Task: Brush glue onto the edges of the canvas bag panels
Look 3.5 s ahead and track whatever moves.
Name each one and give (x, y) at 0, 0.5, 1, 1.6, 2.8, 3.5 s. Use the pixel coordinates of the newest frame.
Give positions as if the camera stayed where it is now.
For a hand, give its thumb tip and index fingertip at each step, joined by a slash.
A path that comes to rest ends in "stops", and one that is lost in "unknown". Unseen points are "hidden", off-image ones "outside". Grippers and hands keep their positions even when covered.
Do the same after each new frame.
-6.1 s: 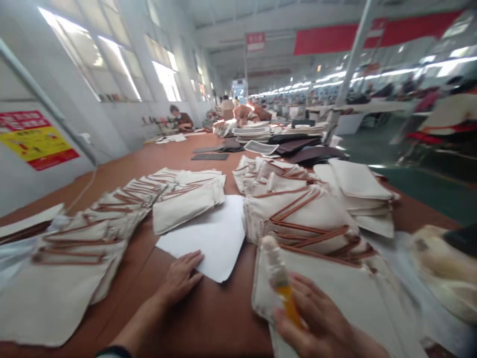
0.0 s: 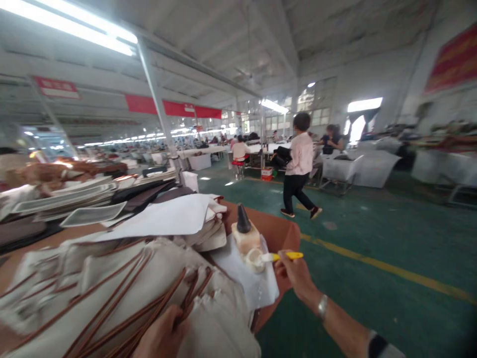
yellow-handled glue brush: (282, 257) (261, 268) (244, 280) (233, 308) (288, 257) (220, 295)
brown-trimmed canvas bag panel: (209, 338) outside outside outside hidden hidden
left hand: (186, 317)/(186, 330) (192, 331)/(187, 335) (194, 338)/(189, 351) outside/(205, 348) outside outside
right hand: (281, 249)/(278, 257) (257, 260)/(256, 269) (234, 271)/(233, 282) (232, 294)/(234, 307) (288, 248)/(289, 253) (215, 283)/(216, 296)

